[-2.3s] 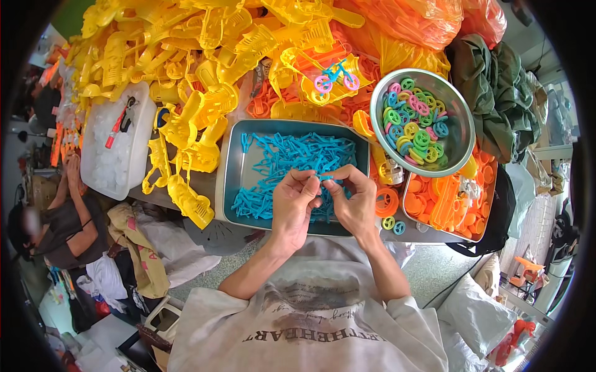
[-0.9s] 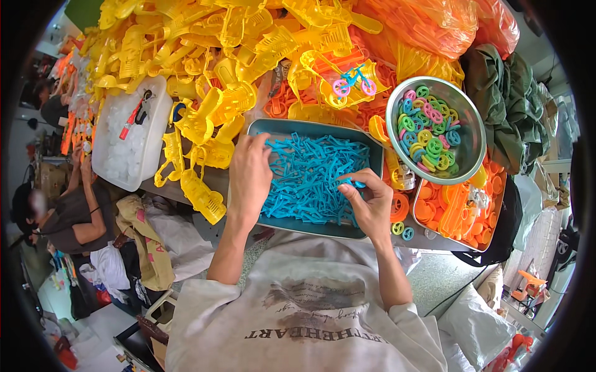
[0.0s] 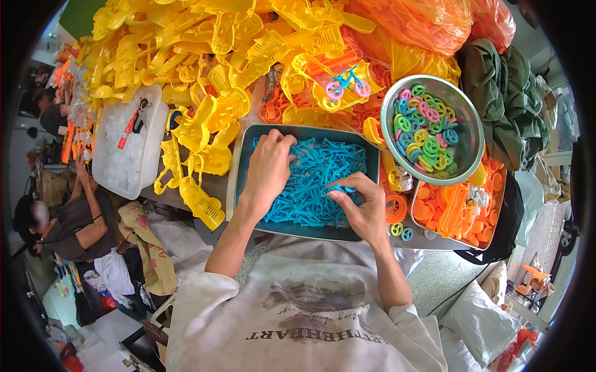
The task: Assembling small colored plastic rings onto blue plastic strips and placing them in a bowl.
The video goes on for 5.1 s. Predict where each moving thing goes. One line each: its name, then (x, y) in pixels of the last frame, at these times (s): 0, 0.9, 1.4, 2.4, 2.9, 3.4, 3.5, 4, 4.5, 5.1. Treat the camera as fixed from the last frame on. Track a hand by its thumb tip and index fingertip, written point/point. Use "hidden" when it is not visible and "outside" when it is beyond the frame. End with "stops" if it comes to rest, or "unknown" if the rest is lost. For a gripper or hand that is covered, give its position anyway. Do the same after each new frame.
blue toy bicycle frame: (341, 189) (335, 189) (326, 194) (328, 198) (334, 197) (327, 203) (324, 194) (324, 193) (324, 204) (323, 206)
small blue plastic part: hidden (283, 147) (317, 182) (322, 192) (329, 195) hidden hidden hidden hidden hidden
left hand: (289, 154)/(293, 142) (284, 149)/(279, 146) (317, 181)/(315, 179) (318, 186)/(318, 186) (321, 206)/(325, 191) (319, 200)/(315, 170) (320, 197)/(322, 169) (316, 196)/(313, 186) (323, 204)/(342, 188) (319, 199)/(341, 184)
right hand: (330, 195)/(332, 186) (325, 196)/(331, 187) (317, 203)/(324, 192) (316, 210)/(320, 202) (324, 207)/(324, 206) (337, 193)/(339, 174) (324, 200)/(321, 197) (331, 198)/(327, 194) (338, 209)/(333, 206) (337, 207)/(332, 206)

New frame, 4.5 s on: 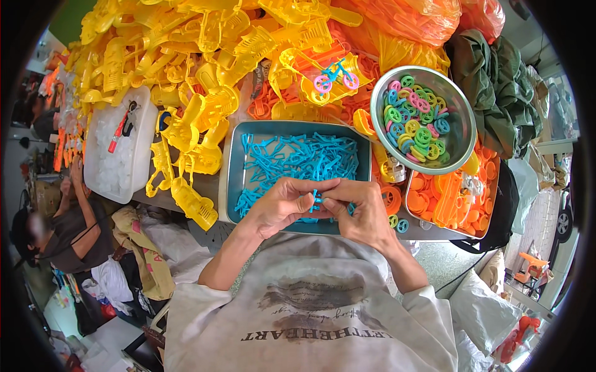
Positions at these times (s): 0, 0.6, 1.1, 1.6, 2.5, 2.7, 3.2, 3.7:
blue toy bicycle frame: (317, 199) (316, 202) (325, 176) (355, 193) (394, 191) (376, 176) (356, 175) (357, 165)
yellow plastic wheel: hidden hidden hidden hidden (398, 104) (361, 150) (336, 171) (340, 167)
left hand: (315, 199)/(334, 182) (311, 194)/(332, 178) (311, 179)/(314, 168) (350, 179)/(349, 167) (401, 109)/(398, 97) (358, 148)/(360, 137) (331, 170)/(333, 163) (336, 165)/(337, 155)
right hand: (331, 203)/(326, 200) (329, 202)/(325, 201) (333, 180)/(325, 196) (351, 197)/(346, 176) (392, 191)/(387, 182) (375, 180)/(374, 167) (349, 180)/(349, 167) (355, 169)/(345, 162)

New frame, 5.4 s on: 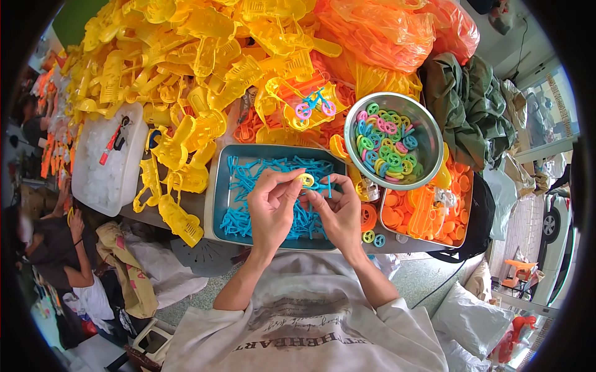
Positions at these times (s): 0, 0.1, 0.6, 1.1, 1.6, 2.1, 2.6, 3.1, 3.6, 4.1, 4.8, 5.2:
blue toy bicycle frame: (320, 187) (321, 187) (315, 189) (314, 189) (309, 192) (309, 183) (311, 192) (314, 188) (323, 197) (311, 187) (321, 205) (347, 230)
yellow plastic wheel: (305, 179) (307, 180) (306, 179) (309, 180) (304, 183) (302, 174) (298, 192) (295, 188) (305, 199) (290, 187) (310, 198) (341, 218)
left hand: (300, 182)/(302, 173) (300, 183)/(301, 174) (301, 183)/(300, 176) (300, 181)/(301, 175) (294, 183)/(295, 177) (298, 190)/(299, 188) (297, 194)/(294, 182) (299, 193)/(293, 184) (303, 201)/(289, 192) (294, 189)/(287, 178) (311, 196)/(312, 187) (343, 167)/(343, 157)
right hand: (313, 192)/(323, 179) (313, 192)/(327, 177) (316, 187)/(318, 182) (317, 183)/(315, 183) (313, 184)/(310, 183) (315, 175)/(314, 175) (310, 196)/(322, 178) (321, 196)/(323, 169) (338, 198)/(335, 187) (309, 202)/(314, 180) (320, 220)/(319, 189) (334, 242)/(345, 224)

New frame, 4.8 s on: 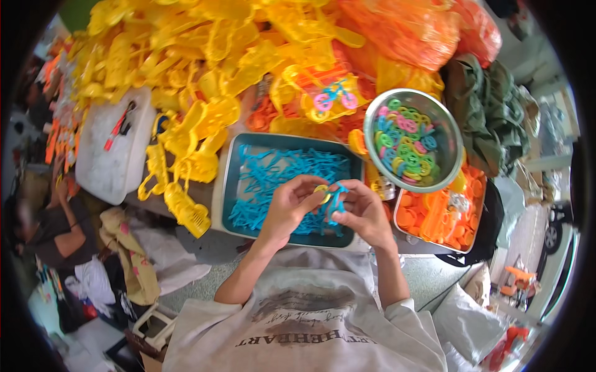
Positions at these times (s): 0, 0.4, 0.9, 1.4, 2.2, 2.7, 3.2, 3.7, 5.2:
blue toy bicycle frame: (333, 202) (358, 230) (372, 214) (330, 206) (319, 201) (318, 198) (316, 196) (323, 195) (331, 95)
yellow plastic wheel: (322, 194) (352, 217) (388, 230) hidden hidden hidden hidden (321, 215) (347, 111)
yellow plastic wheel: hidden hidden hidden (300, 178) (300, 193) (299, 190) (298, 192) (303, 191) (312, 108)
left hand: (324, 192)/(325, 182) (360, 164)/(360, 154) (394, 130)/(398, 130) (299, 172)/(302, 167) (298, 186)/(297, 187) (295, 183)/(291, 186) (294, 186)/(291, 189) (297, 185)/(295, 188) (319, 110)/(310, 105)
right hand: (332, 217)/(332, 185) (346, 242)/(357, 223) (362, 220)/(373, 211) (323, 212)/(326, 202) (314, 206)/(318, 197) (312, 202)/(315, 196) (309, 200)/(311, 197) (317, 191)/(311, 195) (343, 111)/(351, 104)

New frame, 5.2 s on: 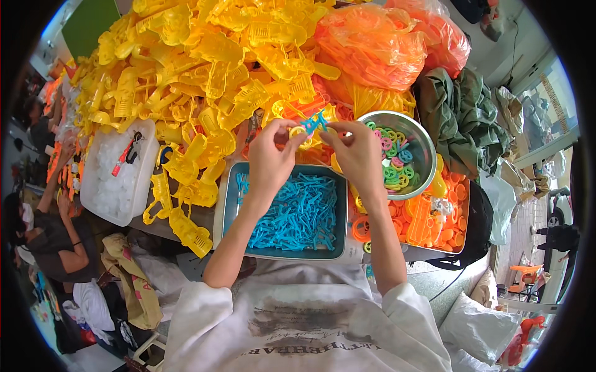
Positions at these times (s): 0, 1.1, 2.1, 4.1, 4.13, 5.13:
blue toy bicycle frame: hidden hidden (320, 185) (296, 205) stops
left hand: (304, 137)/(297, 133) (274, 199)/(274, 194) (260, 198)/(260, 193) (284, 203)/(287, 199) (284, 203)/(287, 199) (285, 198)/(286, 191)
right hand: (325, 136)/(332, 129) (305, 206)/(301, 191) (317, 194)/(323, 173) (302, 215)/(298, 212) stops

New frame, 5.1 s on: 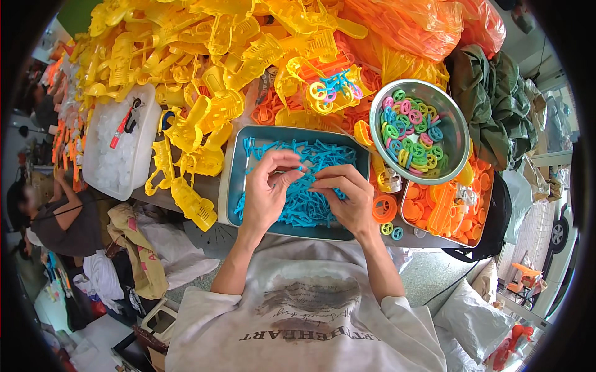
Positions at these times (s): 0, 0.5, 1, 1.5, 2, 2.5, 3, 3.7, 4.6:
blue toy bicycle frame: (312, 177) (313, 177) (312, 177) (314, 175) (316, 175) (317, 177) (340, 165) (336, 163) (332, 169)
left hand: (299, 169)/(300, 161) (306, 177)/(304, 171) (303, 178)/(300, 173) (307, 176)/(304, 173) (307, 173)/(306, 173) (306, 175)/(309, 176) (306, 190)/(311, 179) (309, 187)/(308, 170) (305, 177)/(300, 160)
right hand: (318, 188)/(317, 184) (318, 190)/(316, 188) (318, 190)/(315, 188) (321, 190)/(317, 186) (328, 189)/(322, 184) (327, 182)/(323, 181) (339, 170)/(338, 161) (336, 169)/(336, 160) (330, 174)/(332, 166)

